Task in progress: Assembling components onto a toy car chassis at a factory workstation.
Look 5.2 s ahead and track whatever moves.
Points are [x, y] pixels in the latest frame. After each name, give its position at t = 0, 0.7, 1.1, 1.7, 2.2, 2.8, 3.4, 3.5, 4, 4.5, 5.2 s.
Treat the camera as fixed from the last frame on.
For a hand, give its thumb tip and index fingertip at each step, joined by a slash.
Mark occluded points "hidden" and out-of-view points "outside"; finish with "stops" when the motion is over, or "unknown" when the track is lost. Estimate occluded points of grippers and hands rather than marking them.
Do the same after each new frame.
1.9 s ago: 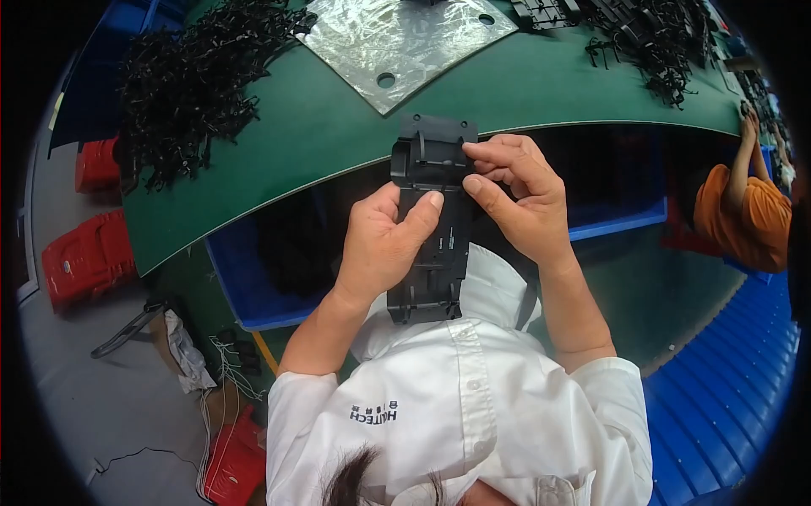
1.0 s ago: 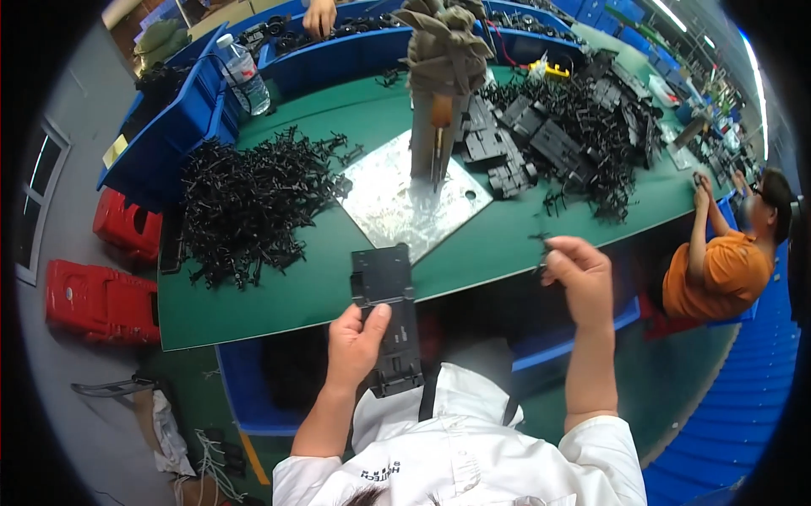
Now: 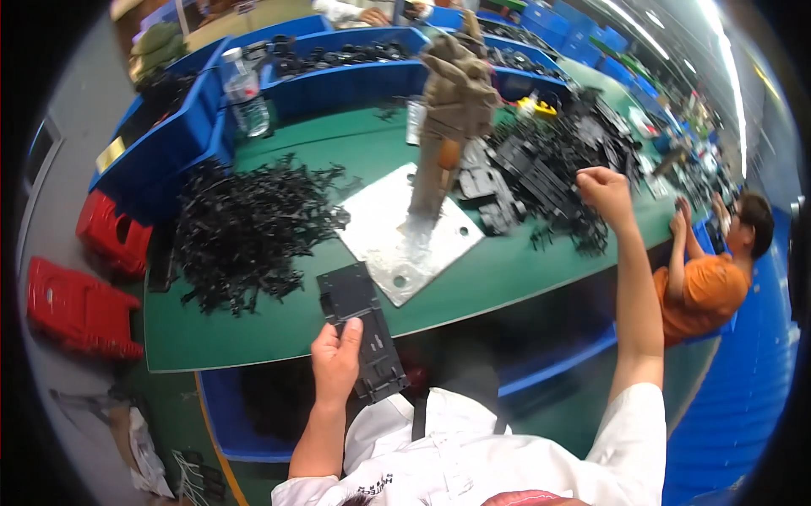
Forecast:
black toy car chassis: [362, 333] [356, 335] [400, 352] [437, 367] [440, 358] [445, 360] [444, 363] [444, 364] [443, 366] [441, 373] [447, 376]
black plastic axle piece: [542, 238] [542, 235] [538, 283] [455, 344] [454, 346] [455, 353] [454, 356] [454, 357] [453, 357] [454, 354] [461, 360]
left hand: [355, 321]/[360, 320] [340, 317]/[347, 320] [393, 342]/[394, 331] [451, 372]/[445, 355] [448, 365]/[442, 354] [448, 368]/[443, 355] [447, 372]/[445, 360] [447, 371]/[444, 360] [448, 373]/[445, 360] [442, 370]/[442, 364] [448, 375]/[446, 372]
right hand: [581, 176]/[577, 176] [539, 228]/[544, 225] [551, 280]/[539, 273] [473, 342]/[462, 328] [468, 342]/[463, 325] [469, 352]/[468, 324] [468, 356]/[468, 330] [467, 356]/[470, 328] [473, 356]/[457, 340] [466, 357]/[468, 333] [473, 342]/[477, 314]

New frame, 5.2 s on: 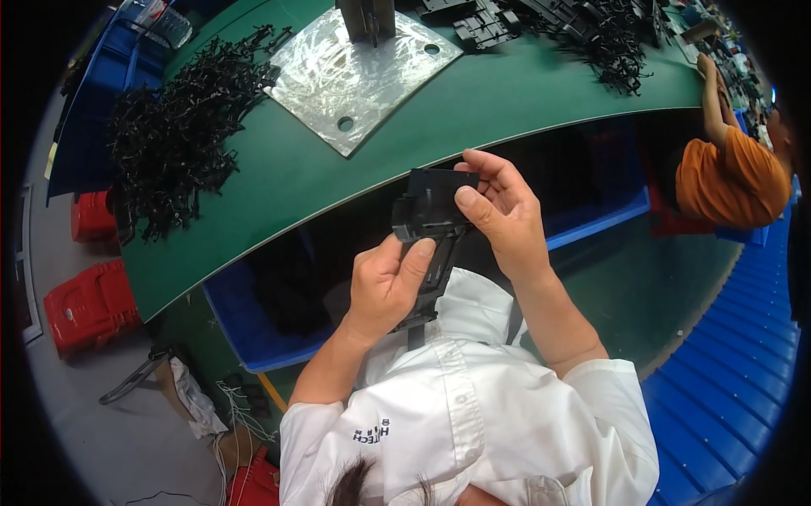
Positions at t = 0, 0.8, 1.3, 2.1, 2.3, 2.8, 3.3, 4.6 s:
black toy car chassis: [428, 245] [432, 253] [432, 260] [428, 266] [423, 269] [422, 268] [427, 254] [419, 252]
black plastic axle piece: [440, 223] [440, 206] [440, 203] [436, 203] [432, 201] [431, 209] [436, 213] [425, 244]
left hand: [429, 244]/[430, 240] [425, 230]/[438, 232] [419, 218]/[435, 235] [431, 231]/[435, 235] [423, 229]/[435, 234] [425, 235]/[430, 239] [433, 242]/[432, 237] [404, 213]/[401, 195]
right hand: [459, 195]/[466, 156] [445, 180]/[442, 166] [463, 222]/[441, 160] [454, 222]/[441, 163] [449, 220]/[441, 162] [450, 227]/[440, 166] [454, 215]/[444, 163] [438, 246]/[440, 184]

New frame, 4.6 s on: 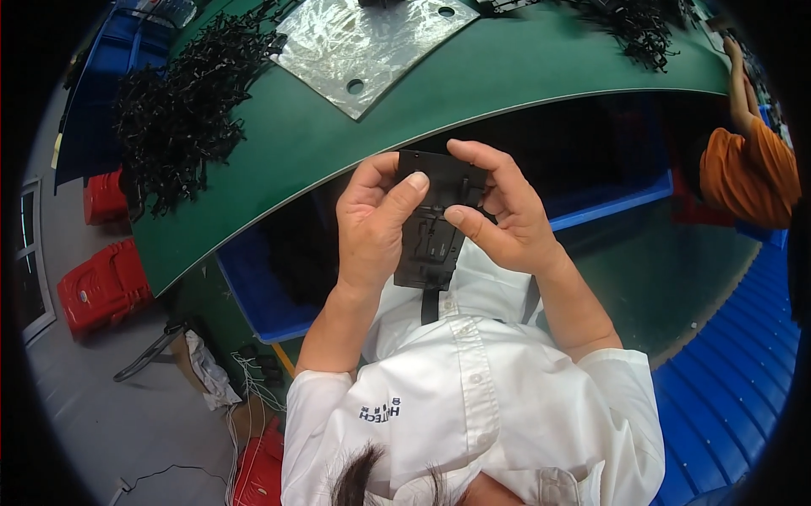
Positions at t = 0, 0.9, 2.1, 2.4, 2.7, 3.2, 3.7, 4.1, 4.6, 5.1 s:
black toy car chassis: [433, 220] [449, 186] [476, 198] [478, 199] [474, 196] [462, 196] [453, 196] [450, 188] [436, 161] [436, 130]
left hand: [418, 178]/[416, 159] [468, 181]/[445, 159] [495, 166]/[458, 137] [481, 148]/[451, 113] [445, 126]/[441, 108] [421, 120]/[438, 125] [405, 108]/[425, 117] [393, 100]/[424, 105] [379, 74]/[409, 80] [373, 49]/[403, 53]
right hand: [455, 214]/[458, 148] [469, 189]/[479, 158] [534, 159]/[504, 142] [536, 138]/[502, 130] [531, 129]/[493, 123] [511, 118]/[477, 123] [497, 102]/[464, 113] [491, 94]/[458, 103] [479, 68]/[448, 83] [469, 46]/[451, 54]

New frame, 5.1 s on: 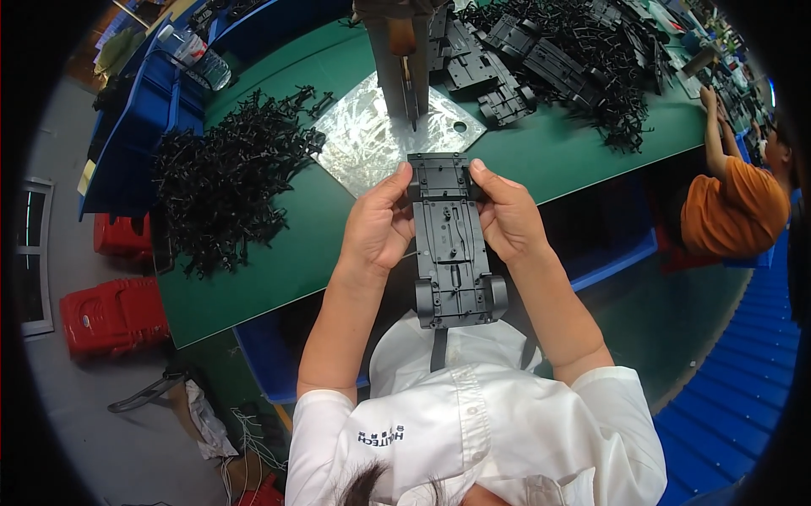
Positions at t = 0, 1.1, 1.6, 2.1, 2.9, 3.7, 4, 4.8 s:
black toy car chassis: [450, 237] [443, 205] [445, 203] [445, 202] [446, 195] [447, 190] [447, 188] [451, 179]
left hand: [401, 166]/[424, 168] [398, 136]/[413, 140] [397, 132]/[412, 136] [397, 131]/[409, 134] [397, 127]/[410, 131] [392, 120]/[410, 130] [398, 122]/[411, 129] [398, 116]/[409, 127]
right hand: [476, 164]/[462, 171] [473, 131]/[455, 140] [473, 129]/[455, 137] [470, 128]/[455, 133] [470, 126]/[455, 131] [467, 124]/[455, 129] [467, 123]/[455, 128] [470, 117]/[453, 129]

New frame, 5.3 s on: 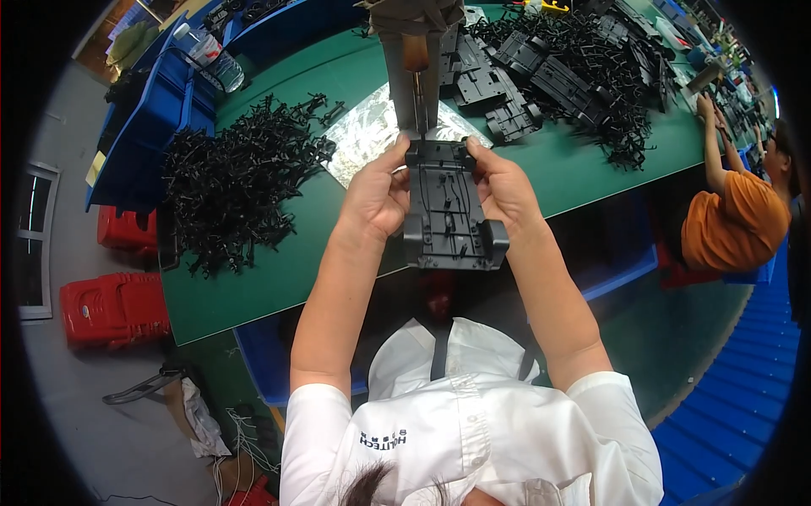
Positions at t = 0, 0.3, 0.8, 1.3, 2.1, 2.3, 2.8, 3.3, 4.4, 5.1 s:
black toy car chassis: [447, 201] [435, 223] [428, 224] [426, 219] [427, 209] [426, 205] [423, 199] [424, 194] [432, 219] [431, 277]
left hand: [405, 140]/[415, 145] [391, 158]/[406, 159] [373, 159]/[394, 160] [371, 153]/[389, 155] [370, 145]/[390, 150] [371, 142]/[390, 148] [371, 135]/[394, 148] [371, 136]/[392, 149] [378, 153]/[394, 156] [376, 223]/[391, 211]
right hand: [472, 139]/[457, 145] [465, 149]/[444, 160] [453, 144]/[430, 158] [449, 137]/[430, 150] [449, 133]/[430, 142] [446, 130]/[431, 141] [444, 126]/[430, 141] [445, 123]/[429, 140] [450, 142]/[432, 153] [456, 200]/[435, 211]

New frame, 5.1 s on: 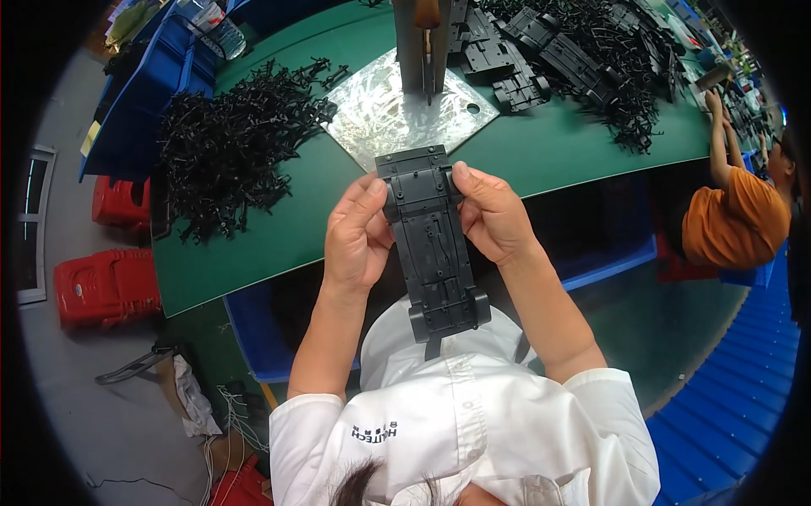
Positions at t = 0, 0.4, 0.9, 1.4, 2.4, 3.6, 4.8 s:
black toy car chassis: [431, 242] [427, 251] [428, 258] [436, 254] [440, 182] [427, 228] [485, 190]
left hand: [376, 182]/[391, 171] [371, 200]/[381, 181] [370, 206]/[382, 186] [377, 191]/[390, 182] [383, 115]/[391, 118] [359, 212]/[366, 193] [437, 198]/[447, 189]
right hand: [460, 162]/[437, 173] [458, 172]/[434, 186] [460, 176]/[435, 190] [462, 168]/[436, 179] [454, 109]/[441, 113] [531, 181]/[459, 190] [502, 220]/[487, 198]

